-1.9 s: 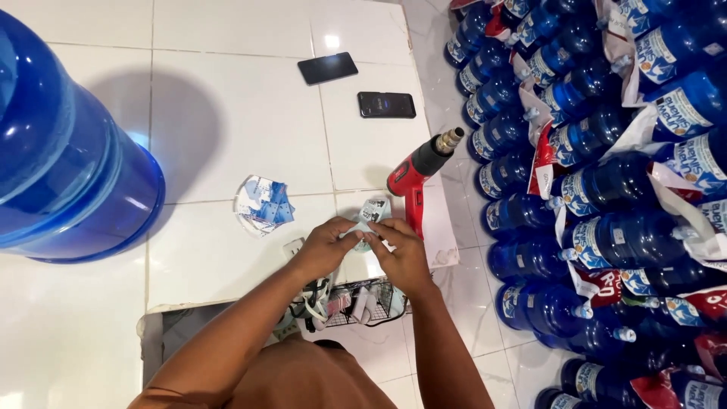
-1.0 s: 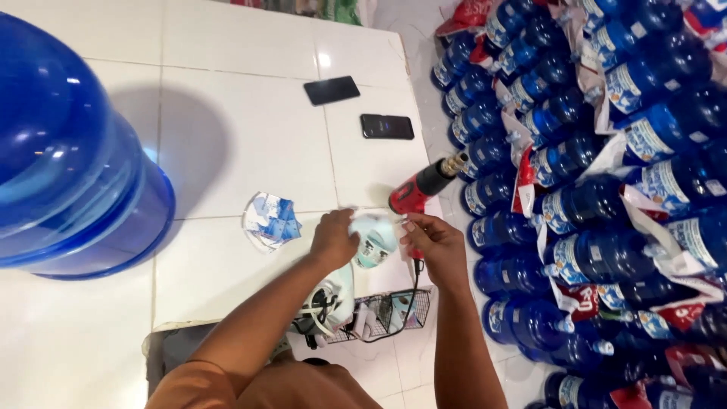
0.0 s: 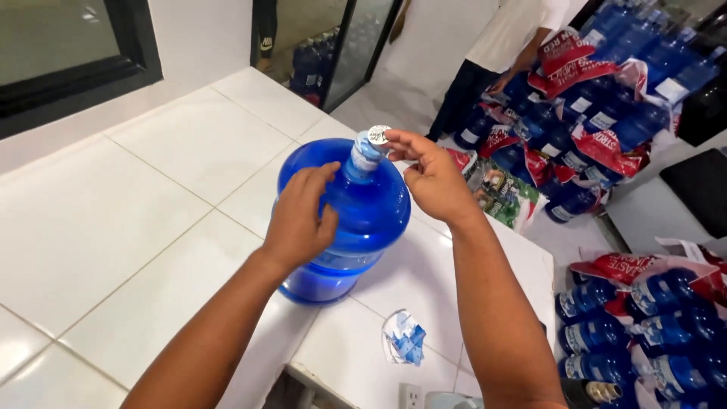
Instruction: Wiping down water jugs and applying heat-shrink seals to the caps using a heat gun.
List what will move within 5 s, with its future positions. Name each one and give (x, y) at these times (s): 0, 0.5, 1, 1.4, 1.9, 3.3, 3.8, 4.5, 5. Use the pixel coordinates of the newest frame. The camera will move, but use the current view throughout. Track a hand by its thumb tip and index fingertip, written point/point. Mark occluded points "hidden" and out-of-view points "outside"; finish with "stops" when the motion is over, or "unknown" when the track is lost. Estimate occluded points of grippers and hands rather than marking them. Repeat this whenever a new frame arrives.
blue water jug: (338, 225) (338, 227) (339, 225) (338, 226) (341, 229) (289, 130) (247, 63) (238, 71) (238, 71)
left hand: (322, 206)/(338, 166) (338, 176)/(364, 143) (336, 173)/(364, 147) (336, 173)/(361, 141) (329, 204)/(330, 151) (274, 231)/(230, 194) (268, 251)/(215, 221) (246, 350)/(228, 328) unknown
right hand: (410, 176)/(384, 134) (407, 175)/(379, 137) (400, 162)/(385, 127) (436, 116)/(444, 97) (359, 87)/(375, 112) (260, 157)/(332, 142) (243, 84)/(296, 68) unknown

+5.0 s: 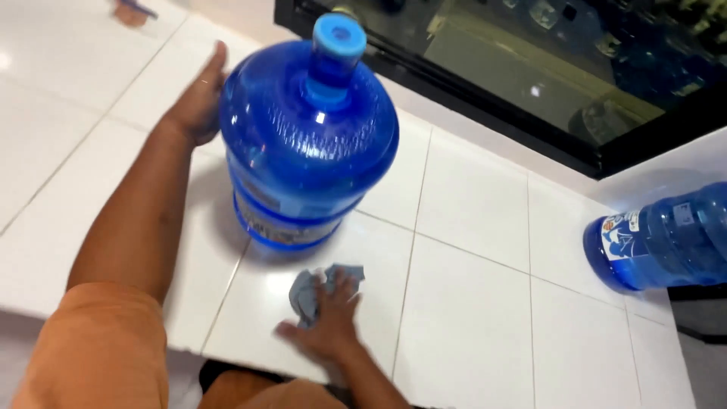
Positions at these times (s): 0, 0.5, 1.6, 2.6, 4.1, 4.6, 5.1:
blue water jug: (304, 142) hidden (498, 315) (509, 315) stops
gray-blue cloth: (318, 291) (440, 338) (531, 276) (351, 301) (314, 224) stops
right hand: (291, 318)/(325, 269) (482, 328)/(469, 314) (552, 289)/(572, 279) (374, 304)/(390, 286) outside outside outside

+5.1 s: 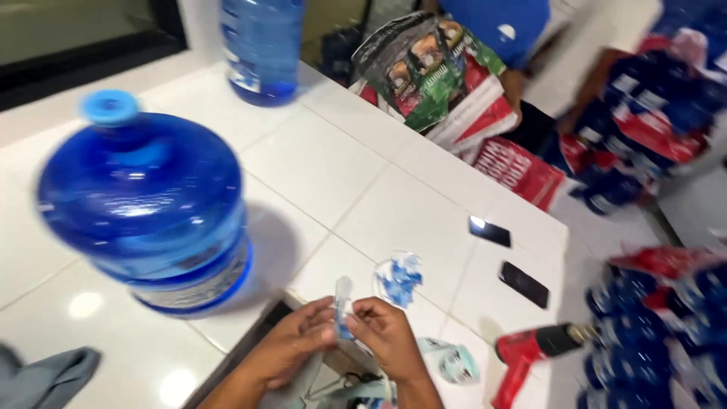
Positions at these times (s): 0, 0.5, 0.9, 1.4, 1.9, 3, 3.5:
blue-white plastic shrink seal: (343, 309) (211, 257) (70, 56) (75, 60) (73, 55) (89, 111) (92, 128)
left hand: (331, 330)/(332, 301) (179, 247)/(199, 241) (58, 59)/(61, 75) (73, 44)/(97, 79) (71, 61)/(95, 90) (67, 155)/(85, 117) (81, 169)/(41, 82)
right hand: (348, 320)/(351, 317) (247, 256)/(248, 242) (141, 115)/(161, 116) (68, 61)/(96, 95) (72, 75)/(115, 106) (87, 155)/(101, 123) (81, 165)/(97, 132)

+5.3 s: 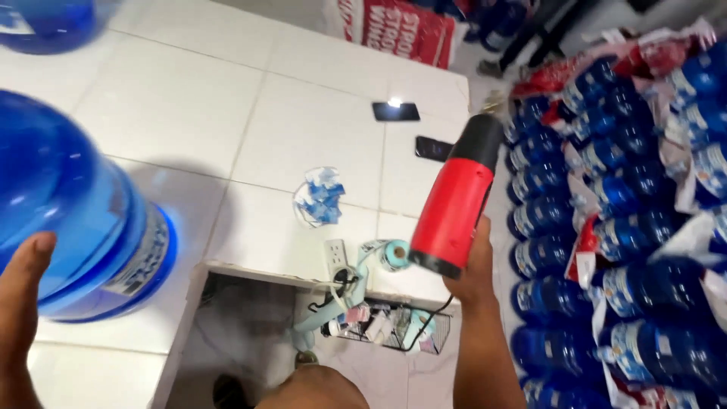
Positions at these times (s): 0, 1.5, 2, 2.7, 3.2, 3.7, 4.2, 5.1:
blue water jug: (74, 210) outside outside outside outside outside outside outside
red heat gun: (457, 204) (169, 203) (81, 206) (91, 214) (133, 232) (164, 258) (182, 265) (181, 203)
blue-white plastic shrink seal: hidden outside outside outside outside outside (69, 28) (69, 28)
left hand: (30, 236)/(30, 226) outside outside outside outside outside (0, 319)/outside (128, 232)/outside
right hand: (432, 240)/(460, 218) (149, 315)/(151, 274) (98, 332)/(101, 303) (112, 338)/(106, 305) (141, 351)/(133, 315) (164, 369)/(159, 343) (174, 363)/(172, 328) (188, 296)/(187, 271)

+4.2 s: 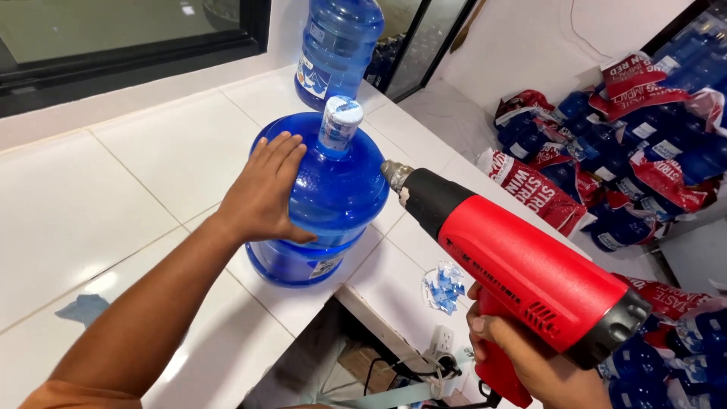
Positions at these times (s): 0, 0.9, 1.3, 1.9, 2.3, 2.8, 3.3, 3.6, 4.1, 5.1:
blue water jug: (318, 199) (346, 193) (358, 189) (362, 190) (376, 191) (387, 184) (395, 199) (401, 195) (404, 191) (408, 196)
red heat gun: (518, 267) (511, 238) (565, 204) (562, 213) (552, 224) (543, 228) (579, 248) (611, 234) (570, 228) (628, 204)
left hand: (314, 243)/(305, 145) (377, 235)/(354, 158) (392, 228)/(369, 160) (366, 234)/(364, 151) (410, 233)/(394, 161) (392, 232)/(381, 152) (417, 238)/(403, 164) (429, 231)/(406, 164) (399, 134)/(407, 121) (439, 231)/(407, 168)
right hand: (477, 316)/(472, 298) (483, 286)/(474, 273) (515, 260)/(514, 239) (516, 264)/(509, 248) (504, 269)/(502, 251) (514, 278)/(509, 263) (547, 292)/(540, 274) (561, 273)/(556, 256) (530, 269)/(525, 256) (583, 251)/(575, 232)

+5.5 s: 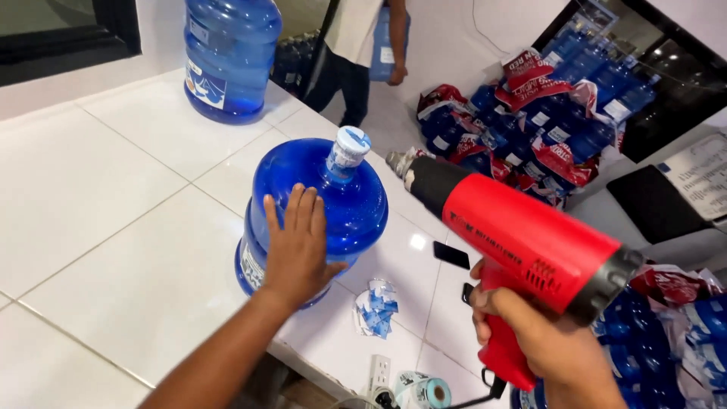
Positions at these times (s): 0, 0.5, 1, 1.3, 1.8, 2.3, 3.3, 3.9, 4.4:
blue water jug: (315, 220) (317, 222) (317, 225) (323, 225) (328, 227) (329, 241) (333, 232) (325, 254) (332, 238)
red heat gun: (517, 239) (496, 256) (508, 273) (502, 303) (525, 319) (505, 329) (529, 340) (511, 348) (529, 331)
left hand: (348, 268)/(319, 197) (342, 267)/(311, 185) (351, 264)/(315, 189) (377, 256)/(339, 192) (343, 268)/(323, 180) (360, 281)/(328, 201) (332, 171)/(339, 153) (348, 295)/(306, 207) (391, 259)/(348, 206)
right hand: (483, 295)/(476, 275) (460, 305)/(456, 282) (470, 329)/(465, 303) (475, 357)/(466, 340) (482, 369)/(479, 347) (472, 386)/(466, 366) (469, 391)/(468, 368) (478, 408)/(472, 389) (484, 386)/(481, 355)

